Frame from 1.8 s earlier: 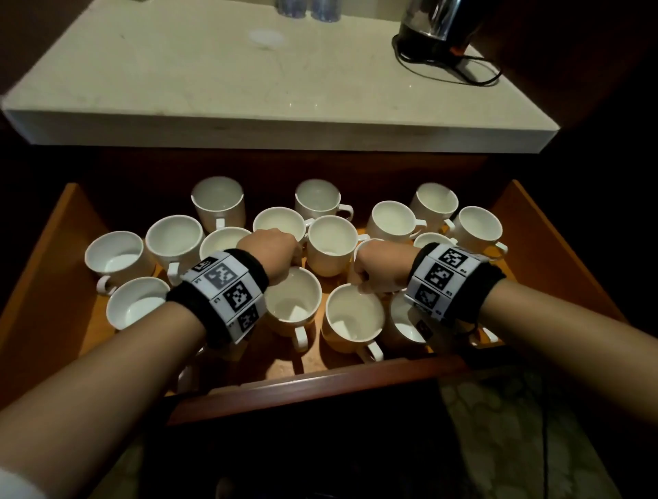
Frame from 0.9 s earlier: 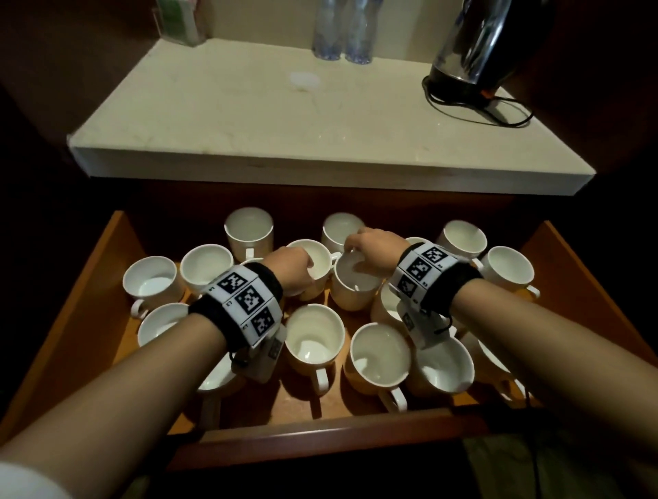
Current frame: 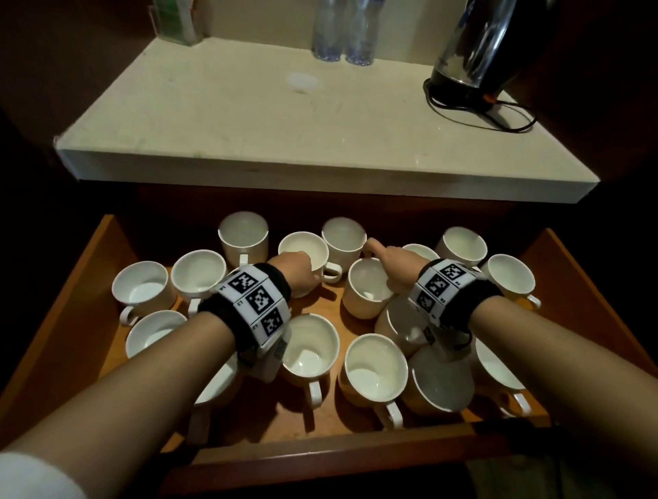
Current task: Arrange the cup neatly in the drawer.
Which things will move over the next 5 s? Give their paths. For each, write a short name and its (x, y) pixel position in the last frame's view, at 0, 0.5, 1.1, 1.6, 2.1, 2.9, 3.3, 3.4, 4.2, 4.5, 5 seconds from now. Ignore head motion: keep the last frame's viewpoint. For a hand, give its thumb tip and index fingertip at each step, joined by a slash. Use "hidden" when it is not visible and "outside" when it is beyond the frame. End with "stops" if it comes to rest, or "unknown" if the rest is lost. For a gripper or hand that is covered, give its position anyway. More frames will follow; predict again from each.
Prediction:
white mug: (304, 256) (312, 265) (312, 270) (316, 271) (302, 259) stops
white mug: (368, 287) (370, 288) (370, 288) (370, 288) (378, 284) (389, 285) (380, 290) stops
white mug: (402, 323) (402, 323) (402, 323) (402, 323) (402, 323) (402, 323) (431, 324) (432, 325) (423, 325) stops
left hand: (318, 270)/(302, 272) (313, 270)/(302, 265) (288, 262)/(291, 264) (305, 250)/(314, 249) (349, 282)/(353, 278) (363, 288)/(365, 297) (351, 284)/(350, 293) (349, 283)/(347, 292) (348, 275)/(351, 276) (349, 257)/(352, 261) (352, 256)/(351, 264)
right hand: (392, 283)/(367, 253) (371, 256)/(361, 246) (343, 284)/(324, 287) (381, 249)/(367, 252) (399, 269)/(381, 264) (433, 314)/(437, 310) (449, 307)/(449, 294) (447, 309)/(450, 292) (405, 274)/(406, 285) (388, 247)/(379, 233) (380, 258)/(367, 250)

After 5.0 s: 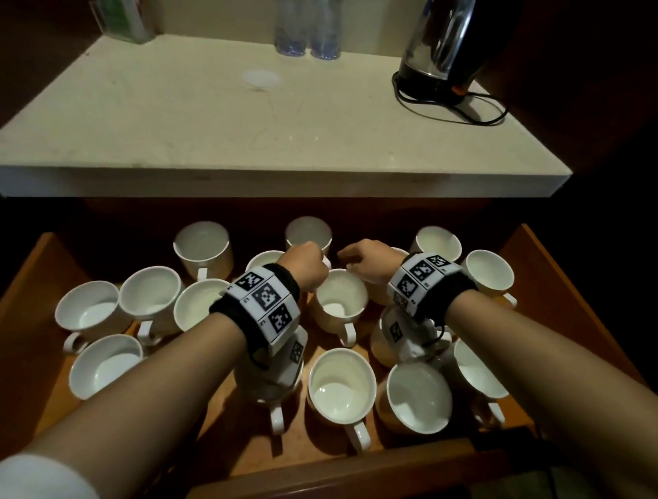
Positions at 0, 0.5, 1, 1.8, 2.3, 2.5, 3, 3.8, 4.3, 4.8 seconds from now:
white mug: (394, 275) (394, 275) (394, 275) (416, 274) (409, 259) (410, 259) (401, 253) stops
white mug: hidden hidden (439, 304) (439, 304) (439, 304) (439, 304) (445, 305) (470, 309) (481, 302) (481, 302)
left hand: (317, 264)/(319, 272) (318, 264)/(316, 273) (349, 251)/(357, 241) (399, 275)/(400, 272) (394, 277)/(391, 273) (399, 265)/(399, 266) (431, 278)/(426, 283) (436, 281)/(426, 281) (441, 278)/(433, 280) (463, 262)/(443, 257)
right hand: (349, 265)/(337, 255) (353, 273)/(316, 266) (405, 254)/(389, 244) (430, 272)/(419, 272) (426, 281)/(397, 277) (429, 277)/(409, 272) (466, 301)/(456, 284) (487, 319)/(497, 328) (497, 299)/(494, 305) (499, 289)/(499, 280)

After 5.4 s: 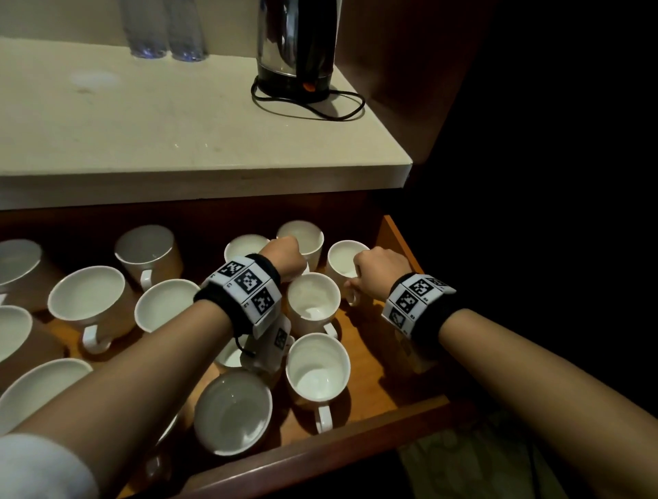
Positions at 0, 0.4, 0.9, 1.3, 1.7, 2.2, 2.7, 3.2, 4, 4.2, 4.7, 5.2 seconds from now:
white mug: (168, 427) (168, 427) (168, 427) (168, 427) (168, 427) (168, 427) (168, 427) (168, 427) (168, 427) (168, 427) (158, 400) (153, 408)
white mug: (233, 413) (233, 413) (233, 413) (233, 413) (233, 413) (233, 413) (235, 411) (232, 406) (224, 396) stops
white mug: (234, 350) (234, 350) (234, 350) (233, 343) (241, 325) (248, 321) (244, 304) stops
left hand: (300, 256)/(292, 249) (306, 262)/(304, 247) (255, 297)/(261, 279) (219, 324)/(224, 310) (216, 308)/(224, 306) (221, 308)/(230, 294) (231, 371)/(219, 364) (213, 376)/(203, 381) (220, 357)/(222, 346) (219, 355)/(211, 349) (121, 369)/(123, 364) (125, 374)/(139, 363)
right hand: (343, 277)/(360, 268) (326, 338)/(357, 343) (317, 332)/(345, 330) (246, 315)/(256, 304) (277, 301)/(275, 299) (277, 304)/(276, 281) (232, 382)/(244, 363) (244, 358)/(255, 352) (242, 359)/(247, 349) (240, 361)/(256, 351) (158, 360)/(184, 353) (168, 373)/(184, 365)

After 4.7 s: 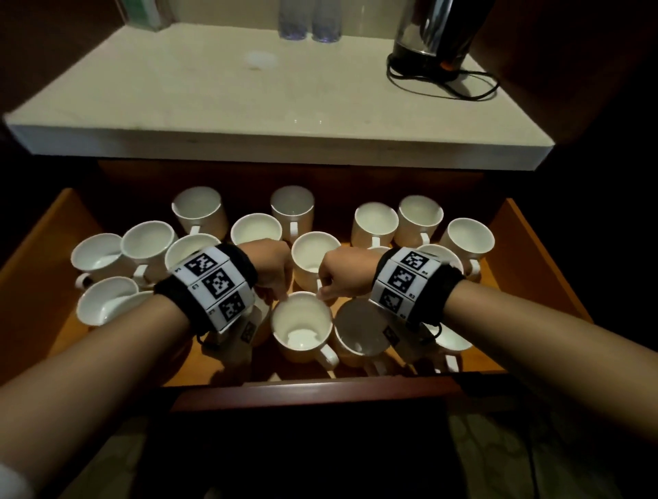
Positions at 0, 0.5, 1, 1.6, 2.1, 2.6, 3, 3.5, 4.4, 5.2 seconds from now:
white mug: (199, 211) (199, 211) (199, 211) (199, 211) (199, 211) (198, 210) (207, 211) (186, 203) (142, 200) (118, 195)
left hand: (286, 294)/(285, 291) (287, 299)/(294, 293) (294, 292)/(297, 289) (187, 228)/(182, 236) (116, 219)/(118, 225) (166, 212)/(163, 196) (156, 232)/(166, 221) (118, 215)/(136, 205) (84, 217)/(104, 214) (102, 222)/(113, 223)
right hand: (314, 292)/(327, 292) (318, 304)/(325, 302) (319, 298)/(322, 295) (233, 225)/(243, 229) (182, 217)/(207, 205) (187, 214)/(222, 201) (191, 219)/(225, 206) (177, 211)/(201, 200) (126, 214)/(158, 197) (128, 209)/(142, 204)

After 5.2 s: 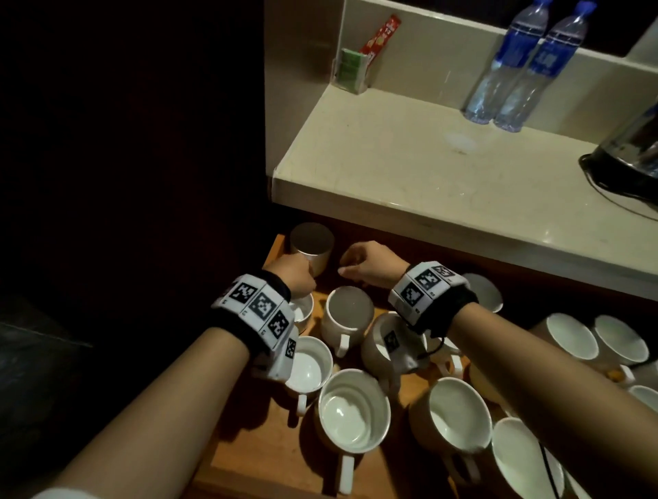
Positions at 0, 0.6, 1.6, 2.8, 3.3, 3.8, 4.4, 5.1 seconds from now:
white mug: (347, 316) (349, 313) (352, 282) (352, 254) stops
white mug: (389, 345) (389, 345) (389, 345) (389, 345) (393, 345) (389, 317) (388, 304) (391, 275)
left hand: (312, 277)/(312, 275) (333, 281)/(330, 289) (337, 283)/(331, 269) (351, 289)/(348, 289) (382, 322)/(380, 311) (373, 312)/(373, 304) (364, 304)/(357, 288) (364, 297)/(358, 285)
right hand: (337, 269)/(341, 262) (363, 296)/(361, 294) (361, 291)/(367, 294) (375, 275)/(383, 280) (411, 329)/(414, 324) (399, 292)/(406, 287) (394, 324)/(396, 312) (396, 285)/(401, 275)

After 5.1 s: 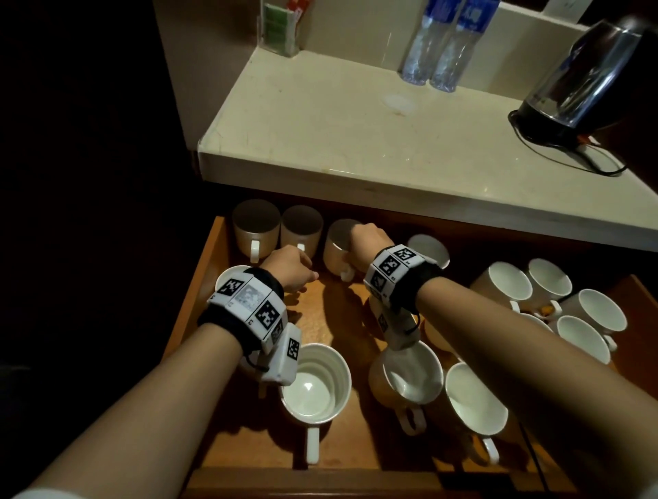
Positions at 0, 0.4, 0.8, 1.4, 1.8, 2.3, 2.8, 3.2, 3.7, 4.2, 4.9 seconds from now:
white mug: (429, 252) (429, 252) (429, 252) (429, 252) (429, 252) (429, 252) (429, 252) (429, 252) (425, 259) (434, 265) (444, 257)
white mug: (412, 292) (412, 292) (412, 292) (412, 292) (412, 292) (412, 292) (412, 292) (412, 292) (407, 294) (400, 267) (401, 253)
left hand: (316, 271)/(311, 260) (319, 267)/(313, 260) (341, 253)/(333, 248) (387, 288)/(386, 277) (316, 248)/(308, 243) (219, 258)/(215, 249) (322, 269)/(311, 262) (387, 270)/(382, 269) (393, 291)/(386, 295) (391, 276)/(378, 268) (398, 268)/(389, 253)
right hand: (348, 255)/(353, 244) (350, 264)/(353, 245) (387, 247)/(390, 243) (432, 270)/(431, 257) (372, 254)/(372, 254) (291, 324)/(297, 309) (326, 349)/(350, 345) (410, 274)/(415, 265) (434, 279)/(439, 275) (441, 280)/(447, 277) (397, 275)/(392, 269)

